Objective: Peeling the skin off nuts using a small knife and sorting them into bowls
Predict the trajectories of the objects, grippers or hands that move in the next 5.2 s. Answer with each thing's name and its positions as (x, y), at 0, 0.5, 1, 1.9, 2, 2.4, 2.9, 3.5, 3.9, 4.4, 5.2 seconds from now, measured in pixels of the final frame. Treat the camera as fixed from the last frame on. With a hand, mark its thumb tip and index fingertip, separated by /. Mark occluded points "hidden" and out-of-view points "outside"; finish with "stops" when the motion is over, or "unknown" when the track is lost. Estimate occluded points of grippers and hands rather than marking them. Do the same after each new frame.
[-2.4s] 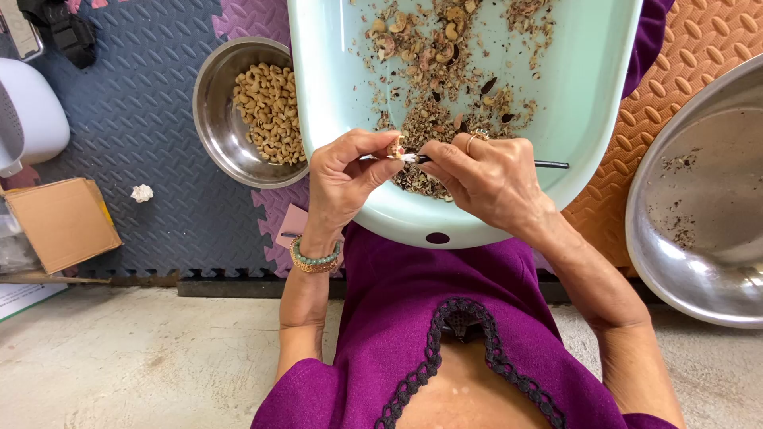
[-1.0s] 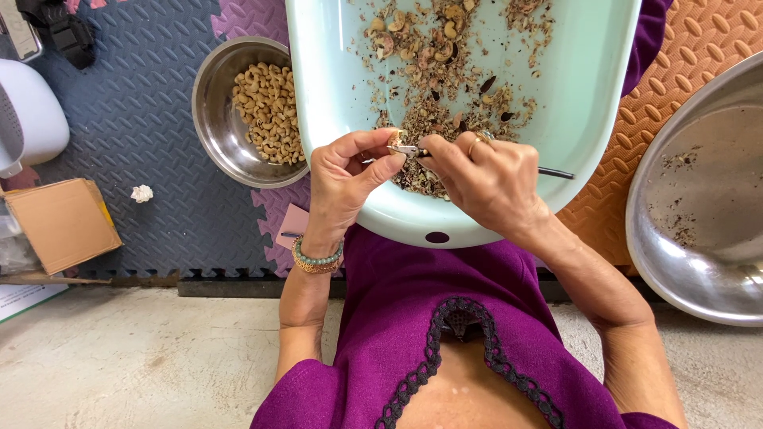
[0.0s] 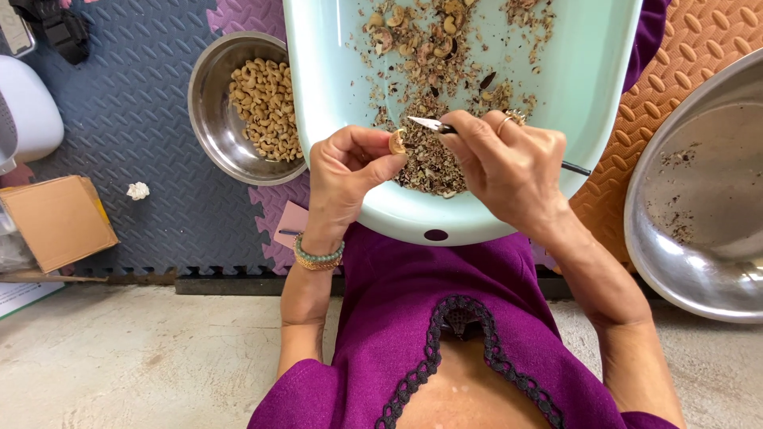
small black-handled knife: (498, 144) (483, 159) (491, 148) (487, 159) (486, 158) (482, 155) (481, 159) (482, 158) (484, 158) (485, 157) (454, 140)
left hand: (409, 162)/(392, 140) (407, 164)/(394, 141) (403, 158)/(397, 131) (389, 148)/(383, 130) (391, 149)/(388, 135) (384, 140)/(380, 122) (404, 153)/(389, 121) (403, 154)/(389, 124) (399, 159)/(380, 132) (398, 159)/(381, 134) (415, 156)/(404, 133)
right hand: (454, 132)/(448, 121) (434, 155)/(431, 151) (440, 140)/(439, 133) (436, 151)/(434, 145) (437, 152)/(435, 143) (434, 148)/(428, 143) (434, 150)/(427, 147) (436, 150)/(428, 145) (434, 153)/(430, 148) (435, 147)/(431, 142) (419, 140)/(417, 131)

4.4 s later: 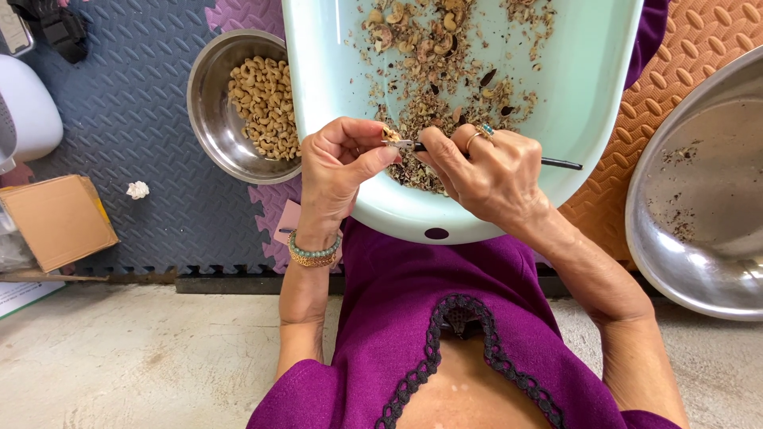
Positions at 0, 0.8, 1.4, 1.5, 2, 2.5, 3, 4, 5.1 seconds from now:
small black-handled knife: (484, 154) (451, 137) (468, 126) (481, 112) (477, 122) (480, 150) (499, 148) (486, 69) (476, 90)
cashew nut: (390, 136) (406, 136) (415, 147) (401, 141) (395, 135) (403, 137) (400, 138) hidden hidden
left hand: (396, 156)/(379, 131) (413, 154)/(401, 130) (414, 162)/(404, 143) (408, 155)/(395, 137) (399, 147)/(393, 123) (403, 156)/(398, 123) (403, 154)/(399, 124) (277, 139)/(242, 110) (451, 103)/(459, 78)
right hand: (433, 144)/(429, 139) (416, 137)/(414, 128) (437, 132)/(430, 138) (447, 120)/(440, 131) (433, 139)/(438, 130) (435, 146)/(427, 131) (441, 135)/(431, 117) (477, 77)/(470, 49) (456, 91)/(461, 55)

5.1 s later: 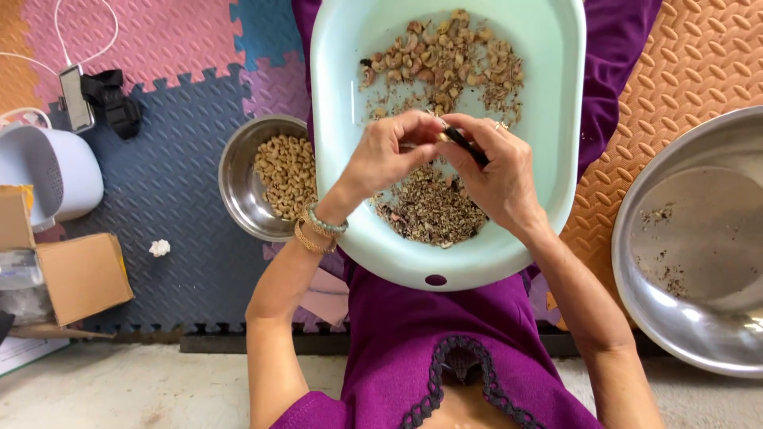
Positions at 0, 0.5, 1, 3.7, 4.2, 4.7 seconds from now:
small black-handled knife: (463, 143) (461, 62) (414, 24) (318, 158) stops
cashew nut: (442, 137) (418, 72) (367, 30) hidden hidden hidden
left hand: (441, 153)/(447, 133) (421, 110)/(416, 52) (374, 68)/(359, 2) unknown
right hand: (444, 142)/(447, 115) (421, 75)/(427, 65) (380, 22)/(382, 5) unknown

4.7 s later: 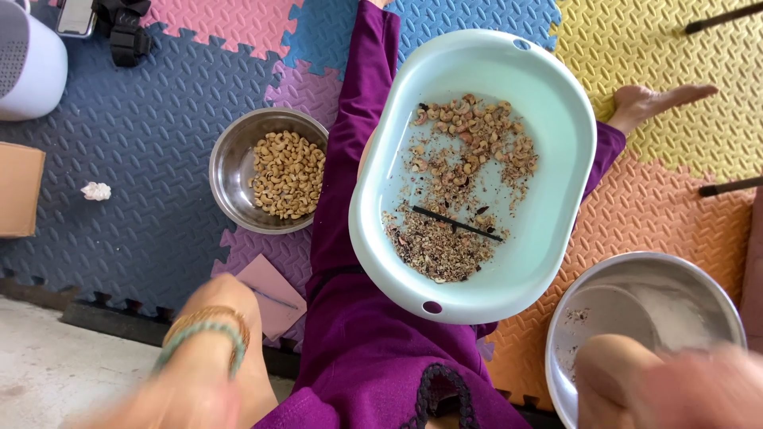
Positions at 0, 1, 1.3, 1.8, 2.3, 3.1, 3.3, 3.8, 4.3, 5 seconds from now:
small black-handled knife: (457, 224) (490, 263) (506, 287) (517, 301) (513, 298) (531, 294) (532, 294) (539, 291) (536, 297) (536, 297)
cashew nut: hidden (447, 257) (449, 262) (450, 265) (459, 268) (472, 256) (472, 257) (471, 261) (473, 260) (477, 265)
left hand: (234, 415)/(226, 392) (448, 276)/(448, 245) (452, 281)/(450, 249) (452, 287)/(452, 255) (460, 288)/(462, 254) (473, 274)/(476, 244) (471, 277)/(475, 245) (469, 281)/(472, 250) (476, 280)/(479, 249) (477, 285)/(482, 255)
right hand: (559, 315)/(581, 287) (497, 274)/(495, 263) (504, 292)/(492, 273) (494, 295)/(485, 277) (499, 297)/(492, 281) (499, 284)/(497, 265) (501, 284)/(499, 266) (508, 280)/(504, 264) (502, 287)/(496, 272) (501, 287)/(494, 273)

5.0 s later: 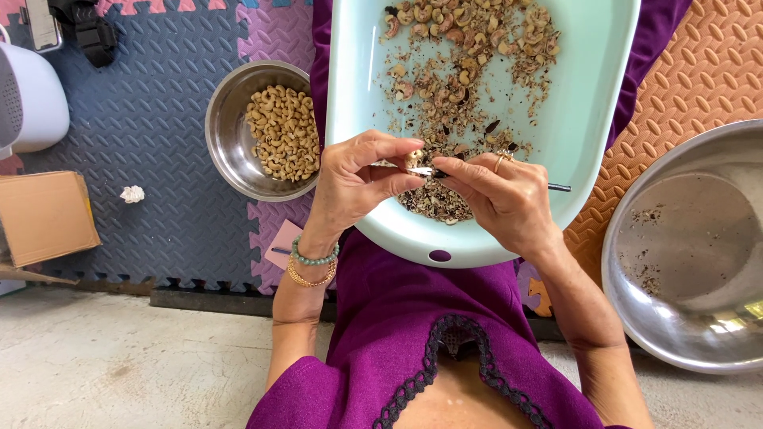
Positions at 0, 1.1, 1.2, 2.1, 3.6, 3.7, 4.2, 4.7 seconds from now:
small black-handled knife: (488, 179) (503, 166) (500, 166) (491, 175) (473, 171) (469, 169) (484, 175) (492, 173)
cashew nut: (414, 158) (415, 168) (414, 164) (410, 154) (429, 155) (425, 150) stops
left hand: (421, 182)/(415, 144) (426, 192)/(420, 156) (425, 187)/(417, 151) (426, 178)/(412, 143) (423, 168)/(425, 145) (417, 162)/(420, 142) stops
right hand: (450, 174)/(435, 162) (460, 156)/(439, 142) (467, 157)/(453, 142) (452, 168)/(439, 155) (438, 166)/(441, 160) (444, 167)/(441, 145) (452, 167)/(442, 148) (460, 160)/(451, 145)

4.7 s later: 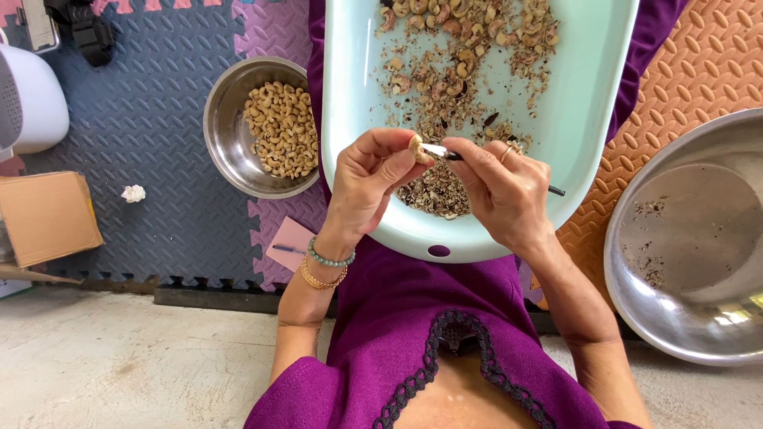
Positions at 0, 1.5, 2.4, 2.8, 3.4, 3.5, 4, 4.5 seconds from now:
small black-handled knife: (490, 168) (478, 171) (470, 157) (466, 157) (469, 178) (470, 178) (483, 169) (480, 177)
cashew nut: (418, 149) (409, 152) (426, 157) (427, 158) (407, 137) stops
left hand: (412, 154)/(412, 138) (412, 164)/(404, 144) (410, 161)/(414, 149) (421, 170)/(424, 139) (408, 158)/(396, 122) (410, 156)/(395, 122) (417, 166)/(409, 133) (416, 162)/(405, 129)
right hand: (458, 156)/(448, 140) (441, 157)/(433, 142) (445, 154)/(440, 144) (440, 152)/(439, 145) (441, 166)/(430, 149) (441, 167)/(429, 150) (457, 156)/(443, 140) (450, 165)/(440, 148)

